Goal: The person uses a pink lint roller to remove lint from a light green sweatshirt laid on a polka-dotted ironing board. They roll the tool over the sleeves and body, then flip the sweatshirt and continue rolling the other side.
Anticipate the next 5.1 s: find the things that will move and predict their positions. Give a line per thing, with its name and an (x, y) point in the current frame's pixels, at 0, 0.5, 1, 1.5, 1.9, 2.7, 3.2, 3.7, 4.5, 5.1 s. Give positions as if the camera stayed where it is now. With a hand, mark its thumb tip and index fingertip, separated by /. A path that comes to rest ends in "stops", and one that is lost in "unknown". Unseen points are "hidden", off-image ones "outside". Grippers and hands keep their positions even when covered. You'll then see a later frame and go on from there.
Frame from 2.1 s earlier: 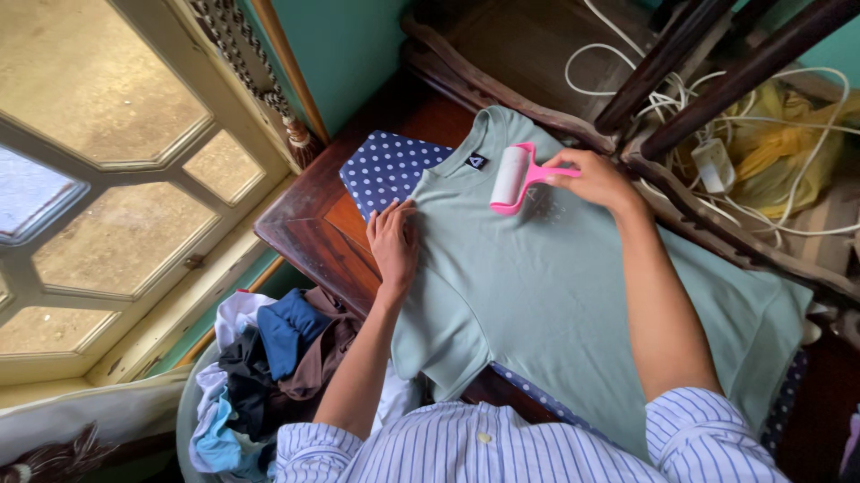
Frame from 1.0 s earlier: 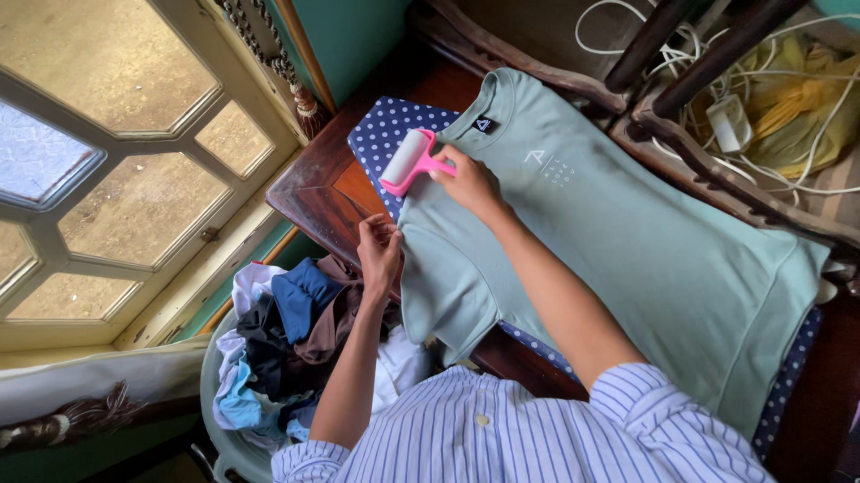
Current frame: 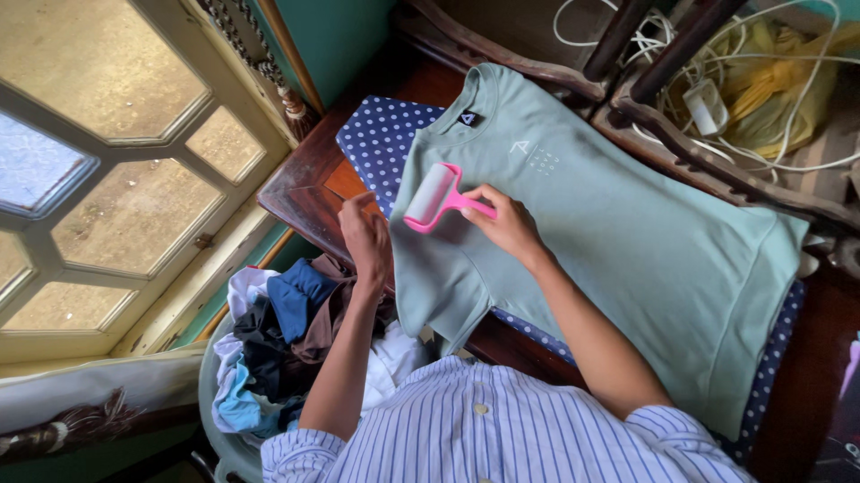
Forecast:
pink lint roller: (442, 199) (564, 259) (483, 184) (565, 206) (559, 179) (575, 188) (666, 301) (607, 284) (546, 327) (604, 347)
left hand: (372, 214)/(372, 196) (398, 217)/(405, 191) (412, 207)/(421, 180) (460, 194)/(457, 173) (460, 196)/(456, 175) (464, 218)/(463, 196) (472, 230)/(471, 210) (475, 234)/(477, 216) (486, 245)/(490, 225) (568, 278)/(581, 254)
right hand: (462, 214)/(468, 199) (576, 273)/(580, 260) (501, 195)/(508, 180) (583, 225)/(596, 216) (582, 190)/(588, 177) (597, 203)/(600, 196) (696, 312)/(694, 300) (629, 295)/(629, 288) (570, 340)/(572, 324) (639, 367)/(638, 355)

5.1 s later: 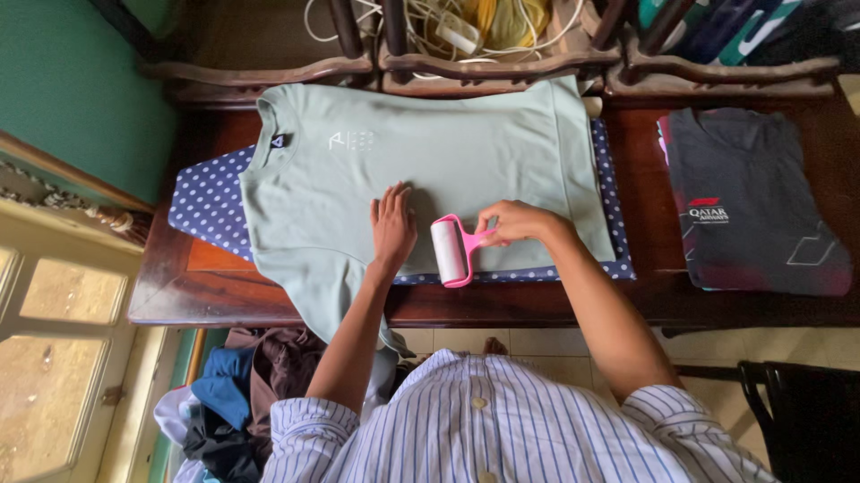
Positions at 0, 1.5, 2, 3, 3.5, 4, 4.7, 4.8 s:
pink lint roller: (460, 248) (492, 140) (587, 177) (573, 123) (625, 214) (625, 245) (668, 194) (665, 194)
left hand: (408, 214)/(405, 189) (394, 206)/(389, 186) (401, 205)/(397, 183) (432, 200)/(430, 180) (436, 202)/(431, 180) (433, 201)/(429, 180) (476, 275)/(472, 220) (452, 277)/(458, 225)
right hand: (490, 247)/(487, 239) (504, 149)/(508, 141) (603, 186)/(605, 185) (576, 137)/(583, 132) (643, 224)/(641, 225) (645, 246)/(641, 243) (655, 213)/(667, 204) (650, 212)/(670, 202)

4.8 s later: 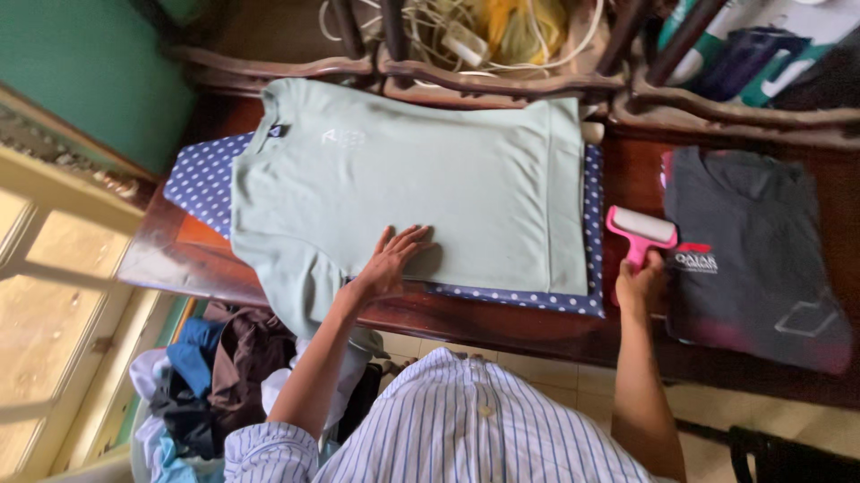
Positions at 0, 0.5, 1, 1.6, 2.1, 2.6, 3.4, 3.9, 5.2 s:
pink lint roller: (640, 235) (620, 236) stops
light green sweatshirt: (403, 188) (362, 179) (344, 199) (380, 181) (351, 273) (373, 223) (389, 212) (386, 230) (342, 218)
left hand: (420, 291)/(432, 240) (307, 239)/(307, 225) (198, 233)/(218, 225) (286, 165)/(274, 152) (248, 280)/(261, 268) (217, 139)/(233, 131) (266, 206)/(270, 181) (228, 318)/(243, 312) (209, 226)/(192, 205)
right hand: (629, 251)/(650, 243) (483, 243)/(493, 237) (523, 189)/(533, 180) (481, 196)/(502, 147) (491, 266)/(490, 251) (559, 127)/(581, 109) (313, 250)/(311, 228) (297, 268)/(287, 259) (341, 132)/(344, 113)

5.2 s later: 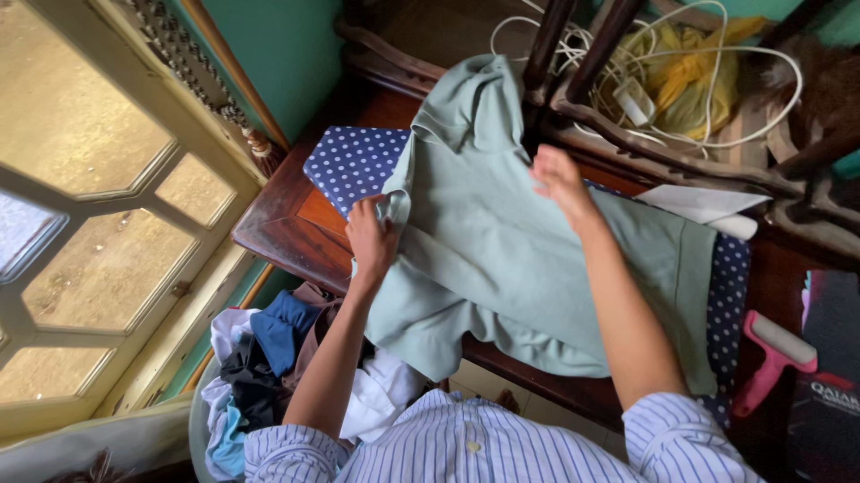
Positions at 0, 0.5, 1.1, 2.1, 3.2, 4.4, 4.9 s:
pink lint roller: (774, 354) (774, 354) (774, 354) (774, 354) (637, 256) (506, 174) (420, 149)
light green sweatshirt: (517, 255) (545, 266) (551, 267) (562, 275) (567, 301) (499, 259) (500, 271)
left hand: (386, 221)/(380, 198) (459, 261)/(468, 225) (515, 249)/(527, 228) (635, 325)/(647, 295) (547, 287)/(552, 263) (397, 102)/(388, 98) (367, 186)/(353, 177)
right hand: (538, 169)/(541, 150) (669, 284)/(679, 266) (727, 290)/(771, 291) (743, 381)/(761, 390) (683, 292)/(686, 283) (516, 186)/(518, 192) (433, 149)/(438, 140)

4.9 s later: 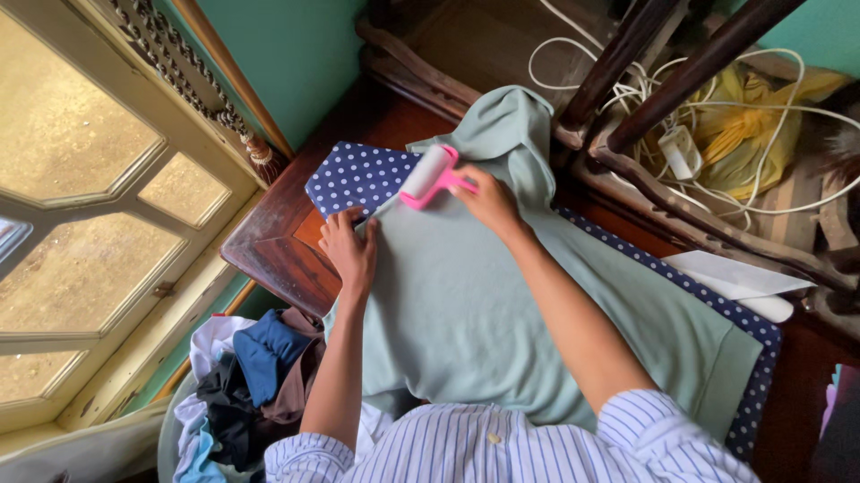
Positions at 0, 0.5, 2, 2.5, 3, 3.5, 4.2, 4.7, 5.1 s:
pink lint roller: (435, 178) (514, 219) (576, 241) (693, 304) (809, 373) (805, 388) (602, 295) (596, 290) (428, 213)
left hand: (373, 222)/(359, 211) (366, 218)/(356, 206) (461, 231)/(457, 205) (569, 296)/(567, 268) (593, 306)/(591, 278) (594, 311)/(591, 283) (494, 317)/(489, 298) (433, 302)/(399, 262) (405, 286)/(381, 256)
right hand: (451, 189)/(457, 179) (534, 226)/(533, 212) (598, 247)/(597, 237) (723, 314)/(719, 303) (846, 388)/(841, 370) (842, 399)/(829, 383) (622, 305)/(623, 294) (621, 297)/(614, 287) (442, 219)/(444, 211)

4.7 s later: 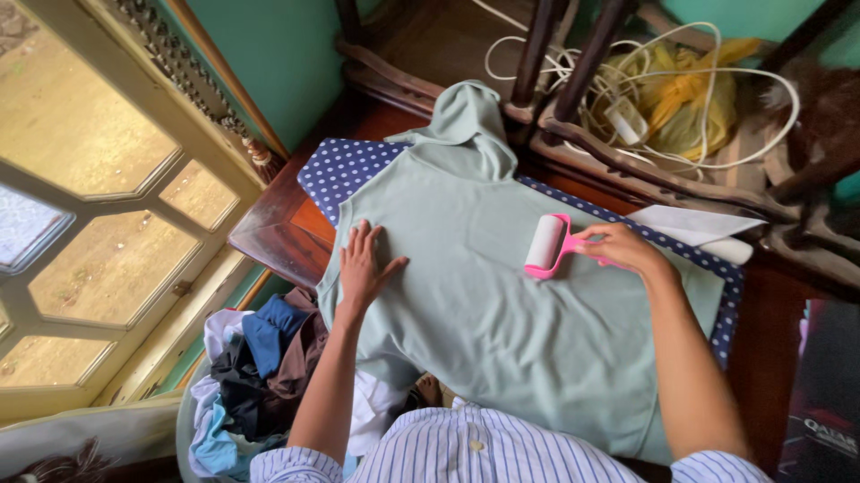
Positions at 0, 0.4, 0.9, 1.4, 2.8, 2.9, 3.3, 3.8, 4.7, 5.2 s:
pink lint roller: (555, 246) (400, 185) (461, 217) (373, 187) (673, 352) (687, 359) (627, 311) (764, 397) (814, 343) (816, 378)
left hand: (406, 260)/(375, 227) (381, 247)/(359, 222) (371, 243)/(330, 210) (356, 232)/(329, 209) (552, 265)/(551, 242) (553, 268)/(551, 243) (558, 271)/(558, 244) (607, 288)/(611, 263) (618, 288)/(620, 265) (602, 289)/(607, 268)
right hand: (576, 249)/(572, 242) (413, 189)/(415, 184) (479, 221)/(479, 214) (388, 195)/(393, 188) (705, 368)/(697, 357) (714, 372)/(706, 362) (648, 324)/(651, 311) (773, 423)/(771, 409) (791, 357)/(810, 359) (770, 385)/(830, 387)

